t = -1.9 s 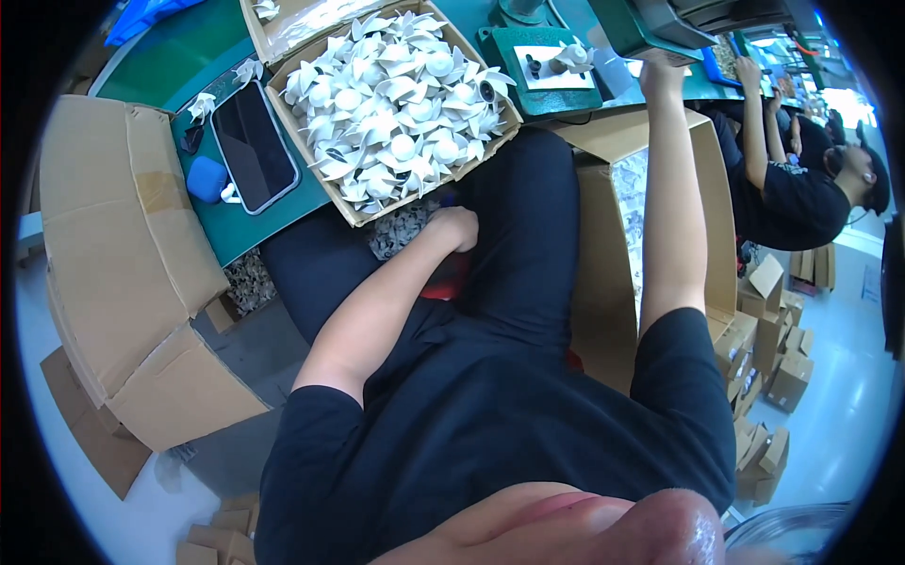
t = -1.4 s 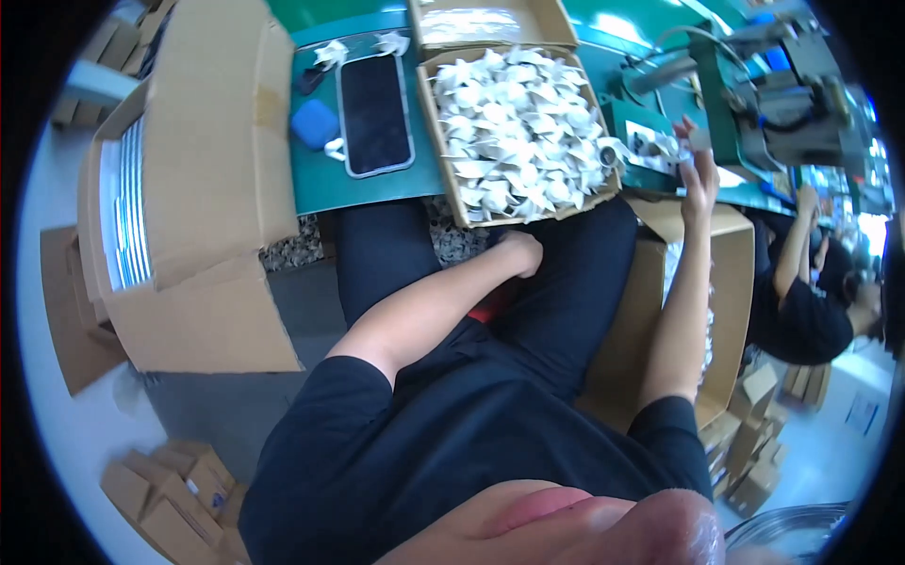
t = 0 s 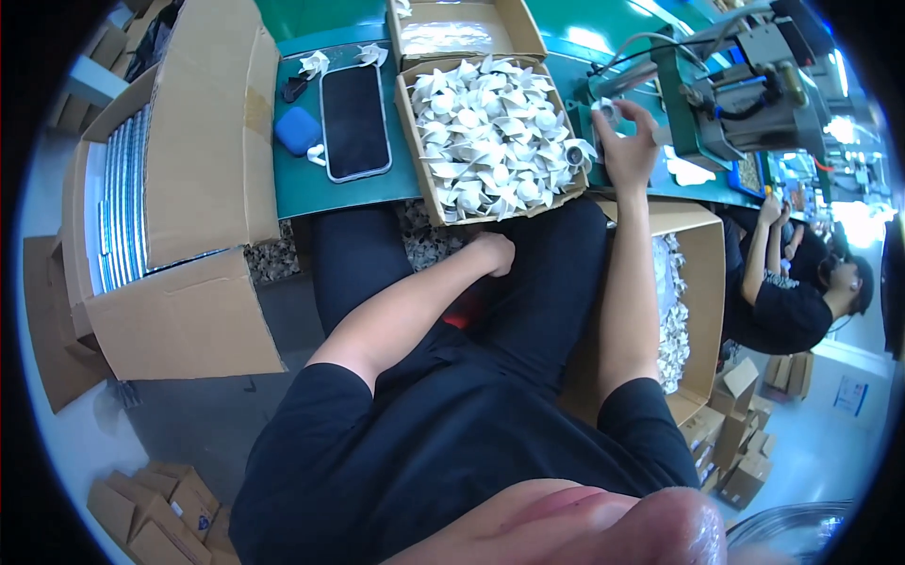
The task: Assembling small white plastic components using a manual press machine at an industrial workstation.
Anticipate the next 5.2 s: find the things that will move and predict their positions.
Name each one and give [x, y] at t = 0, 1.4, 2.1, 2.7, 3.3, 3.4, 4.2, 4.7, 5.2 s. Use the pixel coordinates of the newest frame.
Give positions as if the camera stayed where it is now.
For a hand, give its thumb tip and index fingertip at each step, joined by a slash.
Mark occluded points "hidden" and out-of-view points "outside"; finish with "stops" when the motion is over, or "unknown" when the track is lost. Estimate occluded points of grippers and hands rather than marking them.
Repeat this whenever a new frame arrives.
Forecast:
white plastic impeller: hidden hidden hidden hidden hidden [679, 262] [633, 142] [626, 142] [609, 144]
small metal ring: hidden [528, 246] [625, 146] [625, 142] [625, 142] [625, 142] [625, 142] hidden hidden
left hand: [492, 266]/[494, 263] [528, 205]/[537, 230] [532, 243]/[521, 246] [519, 240]/[510, 240] [502, 246]/[497, 245] stops
right hand: [595, 114]/[615, 98] [537, 256]/[545, 250] [630, 149]/[637, 140] [705, 227]/[705, 226] [673, 257]/[681, 261] [678, 259]/[683, 266] [630, 151]/[642, 138] [625, 152]/[636, 140] [638, 132]/[641, 121]

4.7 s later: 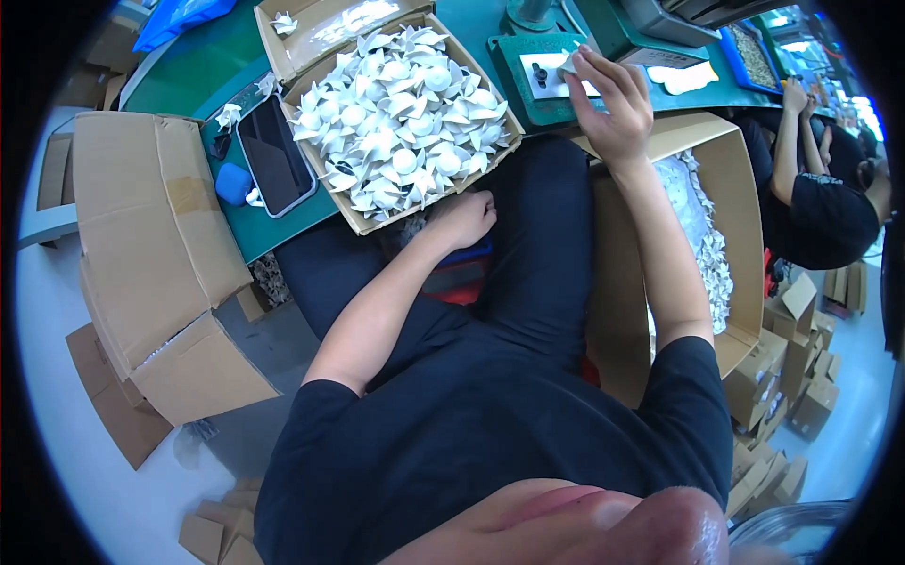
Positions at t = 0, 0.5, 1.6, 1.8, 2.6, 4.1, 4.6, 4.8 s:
white plastic impeller: [573, 64] [576, 69] [493, 73] [371, 75] hidden hidden hidden hidden
small metal ring: hidden hidden hidden hidden [572, 131] [567, 57] [562, 63] [563, 64]
small metal ring: hidden hidden hidden hidden [477, 234] hidden hidden [572, 382]
left hand: [491, 214]/[487, 211] [489, 217]/[484, 211] [465, 241]/[457, 220] [471, 248]/[466, 229] [470, 236]/[481, 209] outside/[641, 563] [618, 529]/[650, 516] [597, 410]/[615, 398]
right hand: [576, 75]/[580, 57] [606, 46]/[605, 33] [484, 89]/[506, 64] [421, 120]/[415, 84] [565, 153]/[571, 130] [565, 64]/[567, 47] [566, 65]/[572, 60] [568, 65]/[575, 56]

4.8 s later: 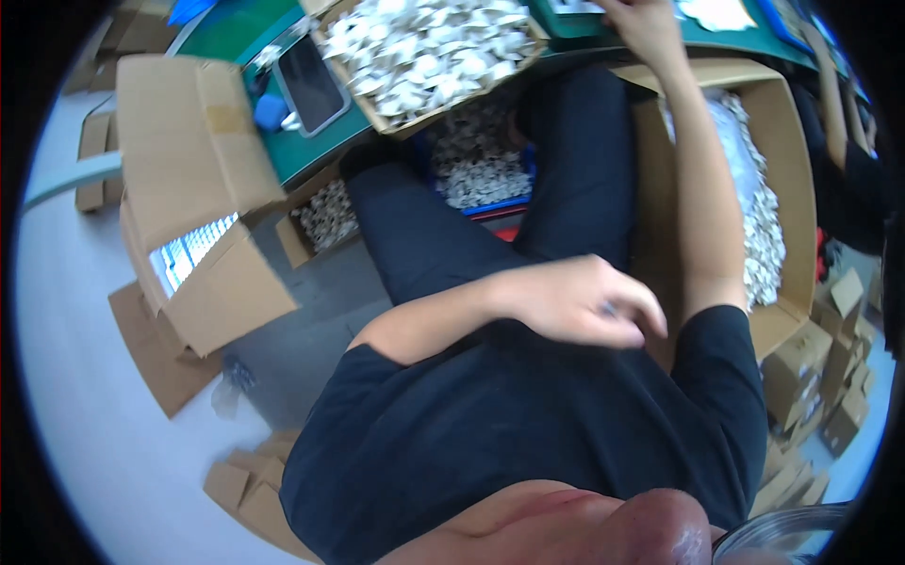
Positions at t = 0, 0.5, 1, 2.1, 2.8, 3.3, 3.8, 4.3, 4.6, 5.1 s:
small metal ring: [608, 308] [523, 234] [482, 203] hidden hidden hidden hidden hidden hidden [494, 158]
left hand: [634, 342]/[656, 332] [483, 192]/[489, 196] [491, 207]/[492, 208] [505, 205]/[501, 205] [506, 209]/[503, 207] [501, 195]/[501, 202] [506, 200]/[504, 201] [510, 204]/[507, 205] [496, 164]/[502, 171] [448, 116]/[514, 116]
right hand: outside [613, 0]/outside [763, 193]/[766, 185] outside outside [627, 11]/outside outside outside [380, 14]/outside [523, 141]/[508, 128]

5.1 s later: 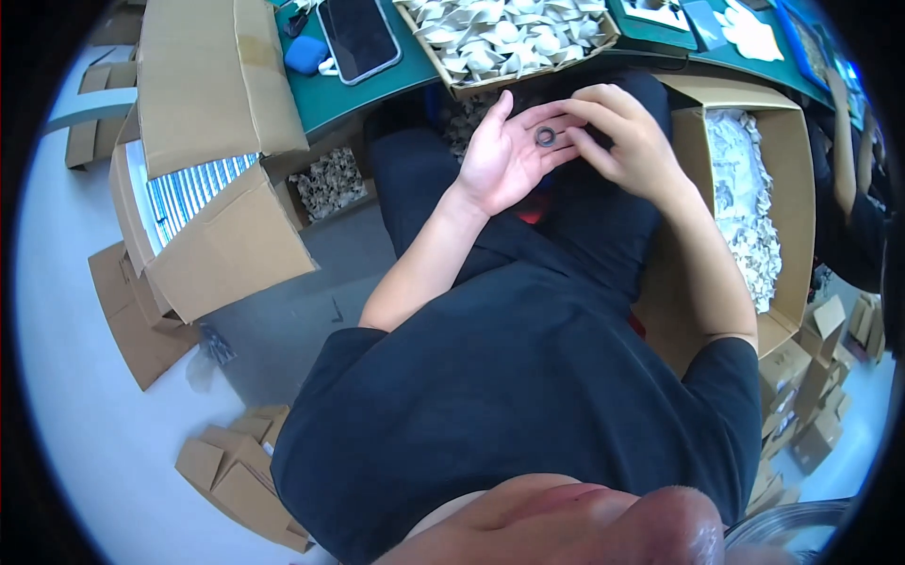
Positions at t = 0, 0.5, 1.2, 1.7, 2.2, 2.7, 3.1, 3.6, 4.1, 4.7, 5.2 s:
white plastic impeller: hidden hidden hidden hidden hidden [786, 198] [762, 136] outside outside outside [680, 12]
small metal ring: [544, 137] [561, 159] [609, 106] [636, 46] outside outside outside hidden hidden hidden hidden
left hand: [503, 87]/[569, 100] [525, 106]/[571, 120] [532, 115]/[568, 128] [511, 161]/[529, 167] [422, 148]/[441, 147] [467, 145]/[479, 149] [469, 142]/[482, 145] [467, 146]/[480, 148] [476, 148]/[488, 149] [485, 145]/[506, 140] [128, 320]/[130, 279]
right hand: [582, 125]/[573, 110] [556, 168]/[551, 153] [613, 113]/[605, 91] outside [770, 168]/[775, 174] [788, 189]/[790, 197] outside outside outside outside [668, 7]/outside

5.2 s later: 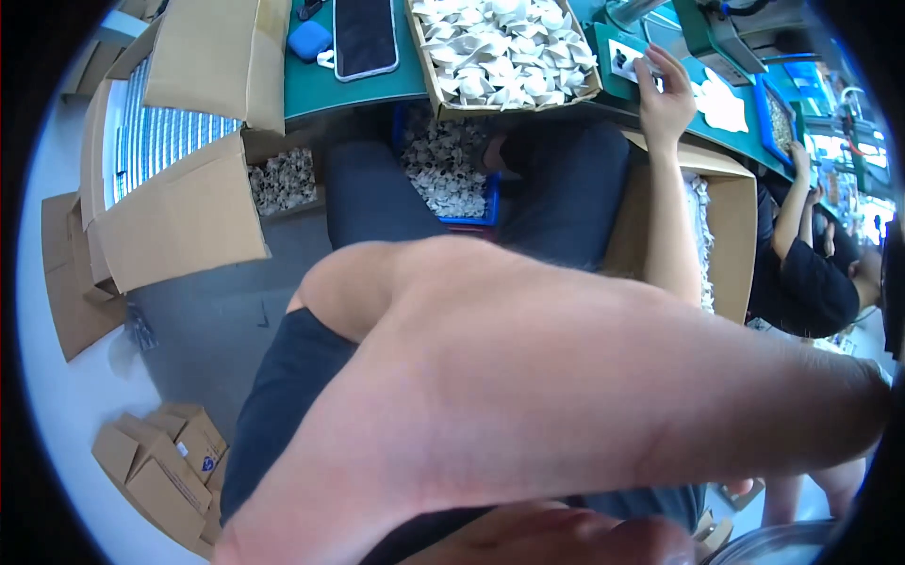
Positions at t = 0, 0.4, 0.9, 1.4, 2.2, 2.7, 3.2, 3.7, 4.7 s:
cardboard tray full of white impellers: [502, 49] [502, 49] [502, 49] [502, 49] [488, 38] [491, 52] [493, 3] outside outside
nearly empty cardboard tray: outside outside outside outside outside outside outside outside [484, 159]
left hand: [62, 292]/[73, 239] [139, 458]/[306, 347] [190, 451]/[500, 297] [530, 239]/[575, 194] [335, 20]/[336, 28] outside outside [295, 26]/[307, 26] [391, 182]/[397, 174]
right hand: [639, 64]/[653, 49] [594, 35]/[609, 25] [588, 25]/[588, 17] [577, 133]/[579, 131] [534, 79]/[503, 78] [525, 94]/[483, 92] [530, 32]/[474, 34] [513, 11]/[481, 13] [514, 36]/[490, 35]

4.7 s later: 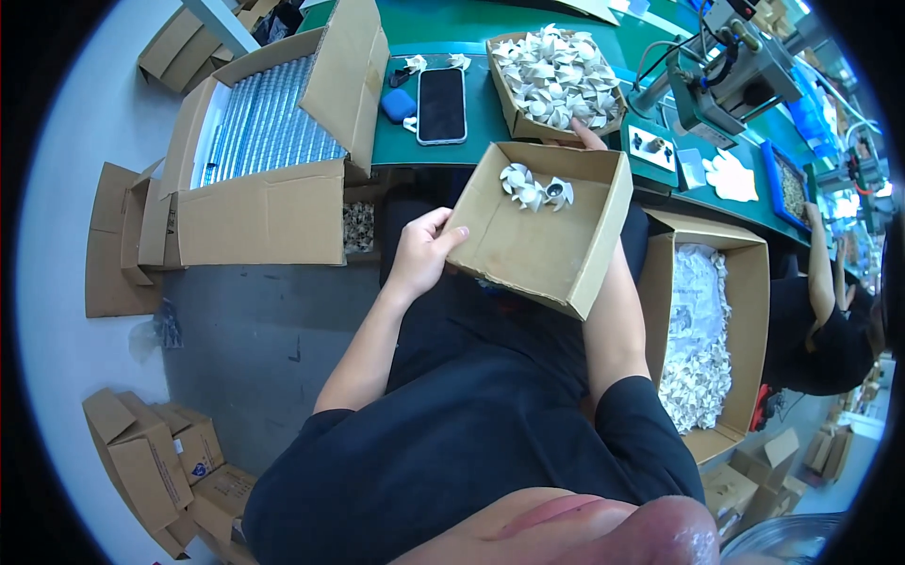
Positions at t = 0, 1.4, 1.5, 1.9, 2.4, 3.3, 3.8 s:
cardboard tray full of white impellers: [556, 83] [554, 59] stops
nearly empty cardboard tray: [537, 223] [554, 174] [552, 162] [540, 146] [537, 144] [546, 150] [546, 150]
left hand: [464, 228]/[469, 224] [484, 179]/[480, 148] [484, 175]/[479, 138] [483, 158]/[478, 117] [476, 144]/[463, 121] [215, 118]/[210, 127] [218, 130]/[204, 136]
right hand: [570, 129]/[553, 126] [606, 102]/[582, 107] [629, 97]/[601, 96] [581, 209]/[578, 154] [570, 207]/[581, 154] [637, 220]/[636, 212] [679, 267]/[677, 268]

